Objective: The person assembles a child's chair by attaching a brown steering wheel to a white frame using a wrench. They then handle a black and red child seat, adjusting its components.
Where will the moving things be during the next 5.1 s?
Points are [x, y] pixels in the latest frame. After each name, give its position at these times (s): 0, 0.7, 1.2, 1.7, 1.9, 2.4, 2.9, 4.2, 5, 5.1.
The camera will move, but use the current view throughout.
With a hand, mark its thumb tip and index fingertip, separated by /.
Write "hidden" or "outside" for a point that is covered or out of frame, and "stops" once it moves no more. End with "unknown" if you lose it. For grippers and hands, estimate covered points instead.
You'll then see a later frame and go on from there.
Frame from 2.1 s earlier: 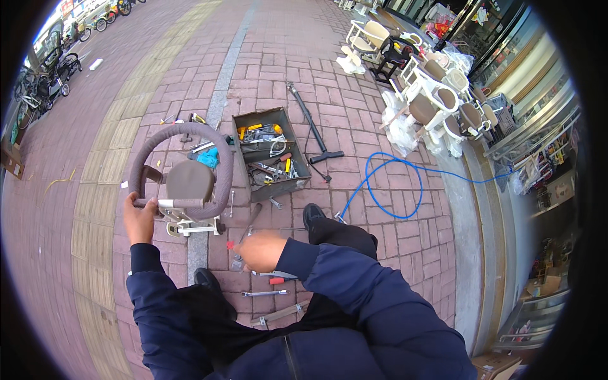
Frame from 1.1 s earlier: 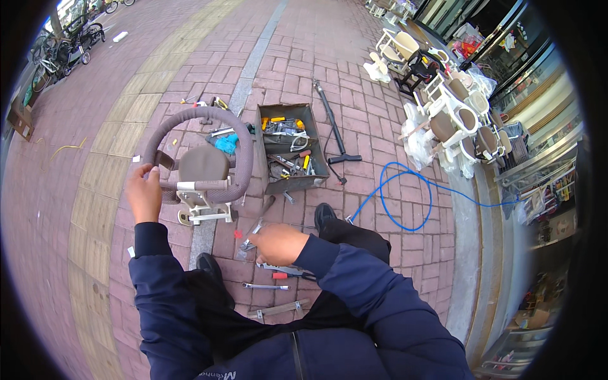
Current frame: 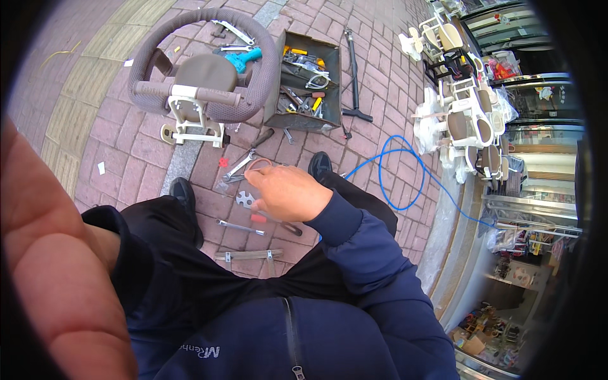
brown padded child seat with white frame: [204, 78] [204, 78] [206, 74] [206, 74] [205, 74] [206, 73] [206, 73] [256, 126] [229, 113] [205, 104]
right hand: [260, 206]/[255, 178] [261, 204]/[257, 179] [256, 207]/[256, 182] [261, 207]/[256, 183] [260, 208]/[256, 185] [254, 209]/[257, 187] [256, 209]/[256, 186] [251, 169]/[265, 150] [327, 110]/[329, 112] [307, 141]/[312, 142]

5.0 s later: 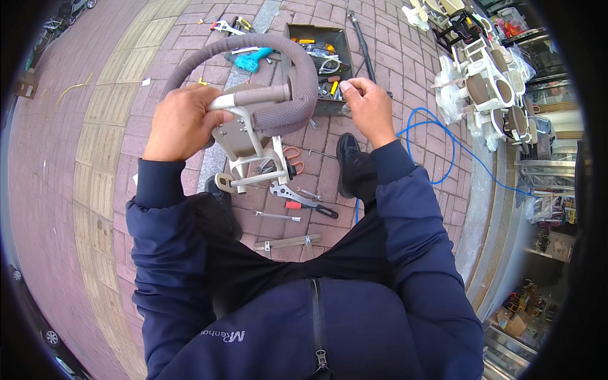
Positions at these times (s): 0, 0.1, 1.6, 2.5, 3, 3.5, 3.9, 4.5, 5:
brown padded child seat with white frame: [243, 106] [220, 102] [205, 75] [214, 50] [213, 55] [212, 46] outside outside outside
red-handled screwdriver: [295, 205] [295, 205] [289, 214] [282, 284] [302, 195] [492, 80] [519, 46] [463, 19] [410, 18]
wooden folding stool: [288, 243] [288, 243] [288, 243] [282, 246] [316, 130] [479, 20] [508, 21] [460, 7] [421, 18]
left hand: [227, 115]/[220, 103] [205, 109]/[197, 97] [195, 80]/[183, 71] [194, 68]/[185, 57] [197, 66]/[187, 59] [201, 65]/[188, 61] outside outside outside
right hand: [337, 90]/[340, 91] [327, 123]/[332, 124] [296, 216]/[296, 212] [290, 282]/[293, 283] [321, 197]/[319, 194] [501, 75]/[491, 80] [513, 40]/[504, 46] [459, 12]/[459, 20] [415, 9]/[413, 18]

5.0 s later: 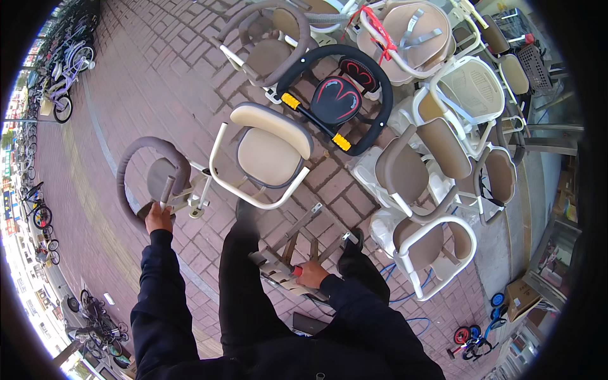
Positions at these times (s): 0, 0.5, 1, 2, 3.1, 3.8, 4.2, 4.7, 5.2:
brown padded child seat with white frame: [164, 180] [200, 130] [196, 133] stops
red-handled screwdriver: [297, 272] [297, 285] [296, 233] [341, 200] [316, 213] [320, 206] stops
wooden folding stool: [299, 252] [295, 270] [299, 256] stops
cream child seat with white rail: [263, 155] [263, 155] [267, 151] [282, 167] [280, 194] stops
left hand: [168, 208]/[161, 208] [181, 169]/[179, 160] [251, 196]/[251, 180] [281, 209]/[281, 202] [303, 197]/[294, 186] [293, 190]/[302, 177] [274, 191]/[280, 177] [273, 189]/[279, 179] [285, 190]/[284, 182]
right hand: [292, 283]/[299, 275] [296, 295]/[301, 290] [300, 242]/[303, 236] [325, 200]/[325, 199] [301, 219]/[307, 212] [306, 212]/[314, 205] stops

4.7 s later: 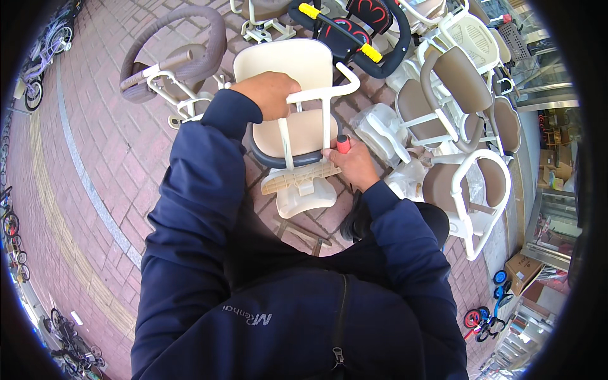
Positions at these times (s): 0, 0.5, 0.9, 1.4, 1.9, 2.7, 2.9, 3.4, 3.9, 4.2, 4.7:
red-handled screwdriver: [343, 144] [344, 143] [328, 161] [319, 183] [369, 134] [363, 110] [374, 113] [443, 149] [377, 135] [374, 126] [346, 93]
small silver wrench: hidden hidden hidden hidden hidden hidden hidden hidden hidden [391, 136] [382, 66]
cream child seat with white rail: [293, 116] [295, 116] [309, 105] [292, 102] [272, 114] [286, 85] [290, 79] stops
left hand: [284, 112]/[291, 101] [300, 112]/[298, 104] [292, 128]/[298, 122] [214, 122]/[230, 122] [204, 90]/[195, 84] [235, 59]/[223, 51] [286, 84]/[278, 68] [354, 136]/[349, 120] [373, 160]/[369, 163] [376, 147]/[376, 144] [351, 109]/[347, 107]
right hand: [324, 154]/[328, 149] [327, 155]/[332, 148] [317, 167]/[320, 156] [330, 191]/[325, 187] [348, 138]/[352, 128] [342, 109]/[342, 101] [359, 109]/[359, 103] [436, 137]/[424, 138] [396, 132]/[367, 130] [408, 123]/[384, 121] [374, 67]/[383, 61]

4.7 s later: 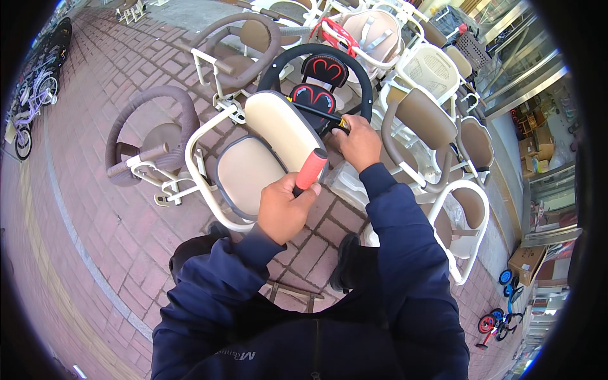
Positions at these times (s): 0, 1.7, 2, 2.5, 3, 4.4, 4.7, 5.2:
red-handled screwdriver: [310, 172] [189, 157] [184, 155] [236, 103] [271, 77] [410, 320] [354, 314] [355, 245]
cream child seat with white rail: [257, 161] [264, 155] [265, 155] [303, 130] [315, 86] stops
black and red child seat with yellow grips: [315, 97] [458, 113] [409, 194] [357, 260] [340, 225] [313, 253] [315, 222] [313, 194]
left hand: [316, 187]/[313, 184] [204, 155]/[205, 160] [211, 152]/[209, 159] [262, 114]/[255, 114] [283, 86]/[282, 89] [300, 296]/[300, 284] [311, 257]/[308, 249] [304, 234]/[292, 228]

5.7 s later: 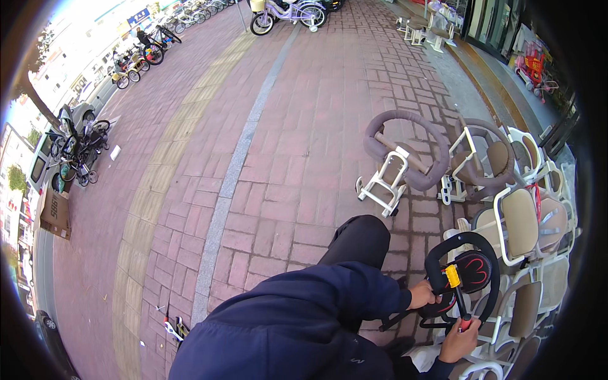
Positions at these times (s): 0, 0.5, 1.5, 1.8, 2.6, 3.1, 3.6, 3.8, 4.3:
red-handled screwdriver: [465, 323] [410, 332] hidden hidden hidden [377, 330] [377, 330] [377, 330] hidden
small silver wrench: hidden hidden [458, 326] [460, 325] [474, 331] [455, 335] [489, 318] [494, 326] [519, 313]
black and red child seat with yellow grips: [454, 285] [452, 284] [455, 281] [456, 280] [445, 295] [465, 278] [464, 282] [461, 287] [459, 296]
left hand: [434, 301]/[437, 295] [428, 297]/[429, 291] [427, 303]/[422, 298] [428, 303]/[425, 298] [444, 289]/[431, 299] [467, 247]/[455, 269] [443, 308]/[467, 280] [448, 306]/[465, 289] [444, 315]/[463, 300]
right hand: [460, 321]/[469, 321] [401, 333]/[414, 330] [457, 327]/[466, 320] [460, 325]/[469, 319] [475, 323]/[481, 322] [460, 320]/[462, 313] [490, 303]/[478, 300] [499, 313]/[487, 314] [533, 307]/[521, 308]

